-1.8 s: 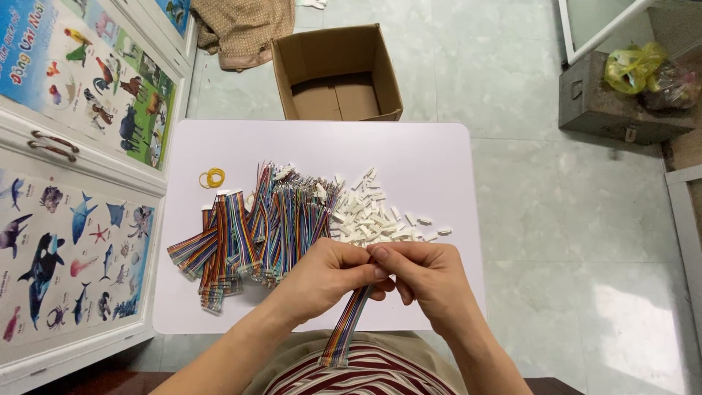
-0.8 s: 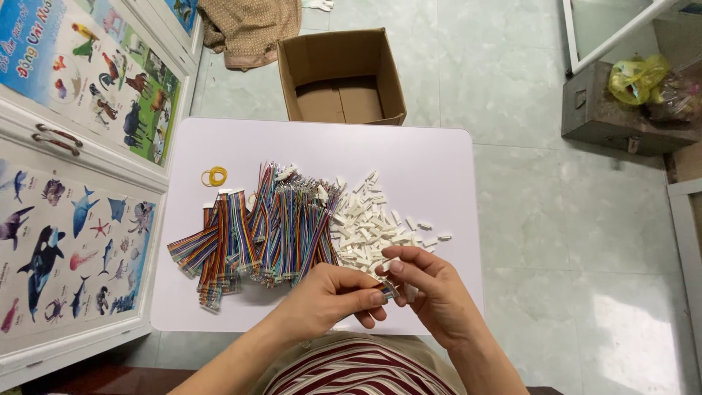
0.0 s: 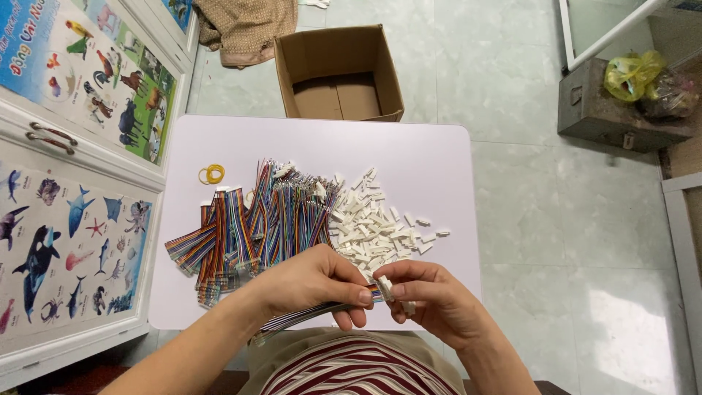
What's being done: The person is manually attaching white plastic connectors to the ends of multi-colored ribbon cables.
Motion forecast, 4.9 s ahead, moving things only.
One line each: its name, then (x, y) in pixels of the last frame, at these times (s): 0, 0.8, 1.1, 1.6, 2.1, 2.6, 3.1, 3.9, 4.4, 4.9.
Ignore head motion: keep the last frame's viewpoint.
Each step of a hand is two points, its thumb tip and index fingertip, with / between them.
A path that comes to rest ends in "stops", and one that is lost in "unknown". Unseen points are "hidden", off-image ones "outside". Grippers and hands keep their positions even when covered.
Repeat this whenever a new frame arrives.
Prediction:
rainbow ribbon cable: (320, 308) (319, 308) (317, 307) (313, 302) (313, 302) (310, 307) (359, 290) (362, 291) (357, 282) (352, 279)
white plastic connector: (385, 289) (384, 288) (382, 286) (378, 287) (375, 284) (370, 287) (371, 284) (372, 285) (372, 280) (367, 275)
left hand: (366, 294)/(367, 305) (367, 293)/(366, 306) (366, 293)/(364, 306) (362, 291)/(360, 303) (361, 289)/(361, 299) (360, 294)/(355, 305) (357, 289)/(351, 304) (363, 290)/(355, 306) (361, 287)/(351, 298) (359, 285)/(346, 295)
right hand: (397, 290)/(379, 277) (396, 286)/(379, 275) (391, 286)/(378, 273) (388, 289)/(375, 276) (378, 288)/(372, 276) (368, 291)/(365, 286) (371, 287)/(369, 280) (371, 288)/(371, 281) (376, 282)/(370, 274) (371, 279)/(365, 272)

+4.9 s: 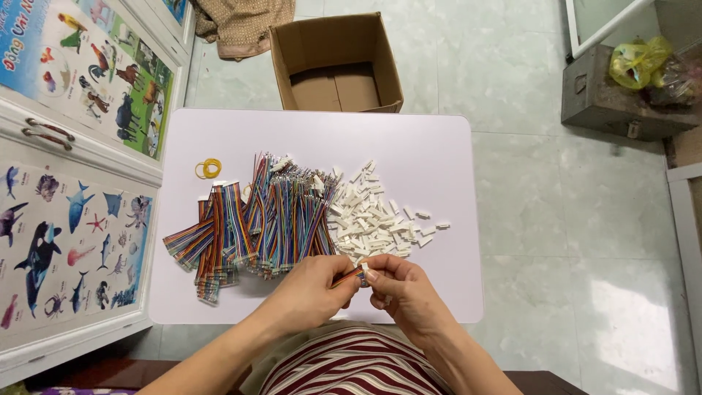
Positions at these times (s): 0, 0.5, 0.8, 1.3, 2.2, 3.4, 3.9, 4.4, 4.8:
rainbow ribbon cable: (349, 276) (207, 230) (231, 203) stops
rainbow ribbon cable: hidden hidden hidden hidden hidden (349, 209) (362, 241) (364, 266) (360, 266)
white plastic connector: (365, 271) (210, 190) (237, 164) stops
left hand: (358, 280)/(345, 290) (208, 205)/(208, 200) (298, 283)/(273, 297) (306, 287)/(277, 291) (337, 272)/(343, 278) (362, 227)/(373, 230) (373, 192)/(383, 197) (385, 230)/(394, 235) (385, 235)/(393, 241)
right hand: (370, 274)/(364, 267) (391, 242)/(385, 241) (382, 245)/(375, 244) (341, 268)/(331, 274) (340, 264)/(340, 296) (378, 258)/(379, 269) (405, 212)/(386, 222) (410, 204)/(387, 215) (398, 213)/(392, 229)

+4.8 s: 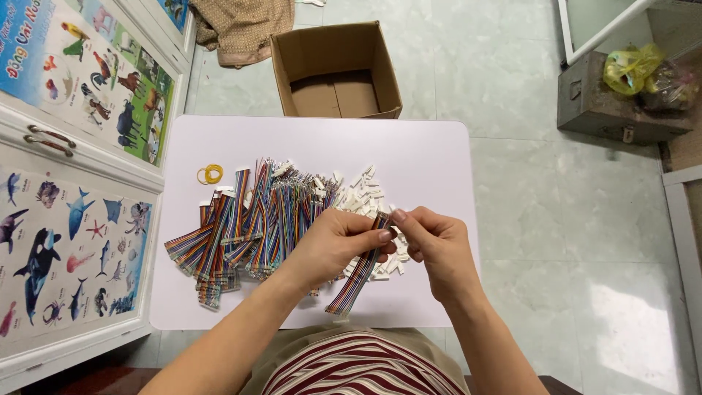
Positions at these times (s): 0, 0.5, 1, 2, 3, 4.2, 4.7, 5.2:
rainbow ribbon cable: (362, 267) (368, 287) (355, 275) (334, 288) (328, 293) (317, 289) stops
handful of white connectors: hidden hidden hidden (400, 281) (411, 287) (412, 293) hidden hidden
left hand: (387, 235)/(395, 241) (393, 248)/(400, 256) (385, 235)/(395, 241) (367, 260)/(378, 265) (369, 267)/(376, 274) (369, 277)/(366, 287) (369, 278)/(363, 288) (358, 274)/(359, 285)
right hand: (399, 213)/(394, 229) (393, 214)/(379, 230) (404, 213)/(385, 228) (390, 250)/(383, 250) (391, 263)/(384, 261) (387, 267)/(380, 265) (383, 270)/(382, 269) (374, 268)/(373, 266)

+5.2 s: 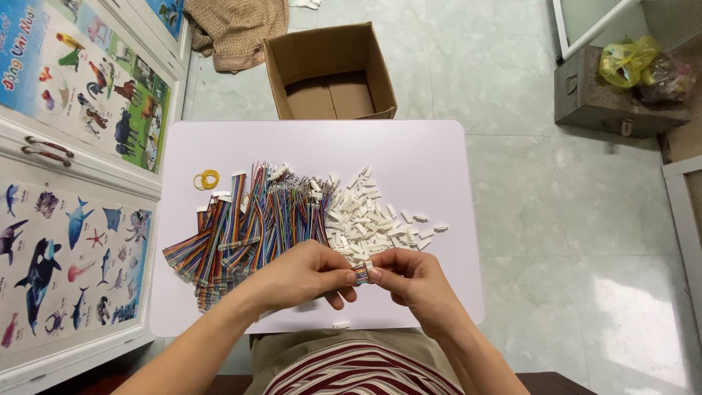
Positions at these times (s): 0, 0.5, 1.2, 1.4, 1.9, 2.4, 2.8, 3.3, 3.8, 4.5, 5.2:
rainbow ribbon cable: (313, 294) (321, 293) (332, 282) (333, 284) (341, 285) (359, 282) (358, 280) (356, 278) (361, 271) (344, 271) (235, 245)
white plastic connector: (369, 270) (371, 268) (376, 263) (378, 263) (377, 264) (374, 267) (370, 267) (366, 266) (371, 262) (371, 259) (237, 199)
left hand: (355, 279)/(357, 290) (349, 258)/(350, 255) (352, 255)/(358, 248) (352, 255)/(361, 247) (359, 263)/(360, 261) (358, 272)/(354, 274) (358, 270)/(355, 274) (357, 266)/(347, 276) (359, 265)/(348, 270) (358, 272)/(348, 276) (248, 215)/(251, 215)
right hand: (372, 272)/(370, 270) (376, 268)/(373, 266) (381, 262)/(378, 262) (383, 263)/(379, 262) (382, 264)/(377, 261) (378, 267)/(376, 265) (372, 268)/(372, 267) (370, 265)/(371, 266) (375, 262)/(373, 261) (375, 260)/(375, 259) (441, 214)/(441, 214)

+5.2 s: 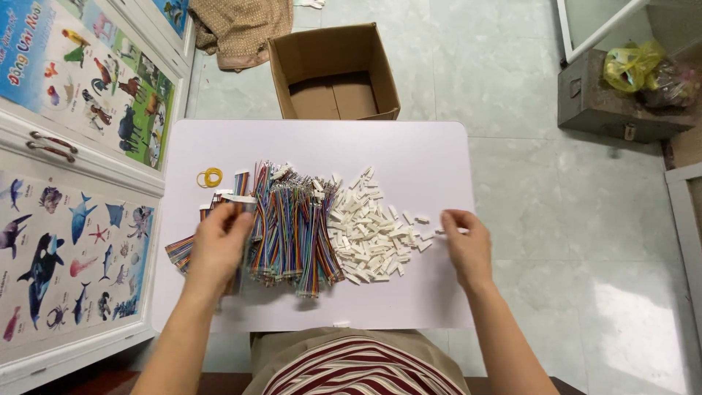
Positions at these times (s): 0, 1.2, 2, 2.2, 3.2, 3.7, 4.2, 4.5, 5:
rainbow ribbon cable: hidden (317, 242) (304, 217) (322, 240) (359, 207) (365, 208) (365, 258) (364, 277) (356, 270)
handful of white connectors: hidden hidden (396, 246) (372, 265) hidden hidden hidden hidden hidden
left hand: (250, 215)/(253, 214) (313, 289)/(294, 297) (286, 224)/(288, 226) (324, 240)/(321, 237) (375, 254)/(388, 253) (366, 208)/(378, 209) (386, 208)/(393, 215) (394, 231)/(400, 238) (382, 238)/(392, 243)
right hand: (442, 216)/(442, 216) (394, 208)/(398, 217) (383, 218)/(373, 213) (365, 231)/(351, 247) (381, 262)/(384, 279) (379, 268)/(374, 277) (399, 243)/(385, 245) (403, 213)/(388, 217) (405, 209)/(384, 221)

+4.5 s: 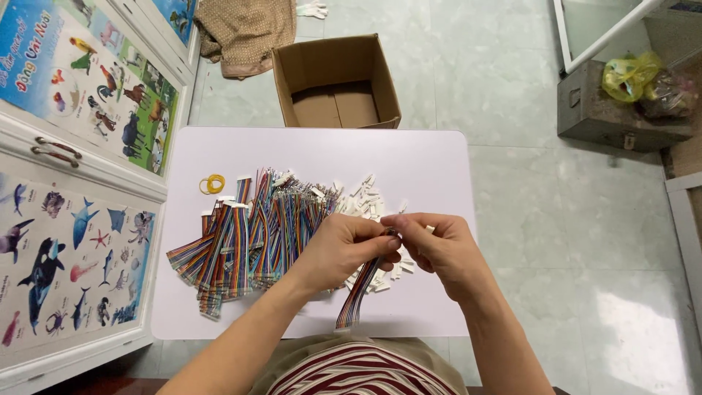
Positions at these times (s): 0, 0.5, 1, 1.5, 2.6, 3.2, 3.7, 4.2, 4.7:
rainbow ribbon cable: (362, 282) (354, 275) (344, 284) (343, 280) (329, 291) (325, 288) stops
white plastic connector: hidden hidden hidden (403, 236) (390, 265) (388, 263) (386, 264) (383, 260) (381, 259)
handful of white connectors: hidden hidden hidden (412, 260) (428, 280) (426, 278) (427, 281) hidden hidden
left hand: (391, 236)/(398, 243) (380, 243)/(389, 248) (377, 244)/(387, 251) (371, 247)/(380, 251) (372, 269)/(376, 280) (372, 269)/(373, 279) (370, 269)/(371, 279) stops
right hand: (400, 218)/(385, 222) (402, 214)/(381, 226) (380, 228)/(371, 235) (419, 224)/(382, 217) (401, 260)/(390, 257) (397, 259)/(388, 257) (395, 262)/(385, 258) (388, 260)/(382, 257) (382, 264)/(379, 261)

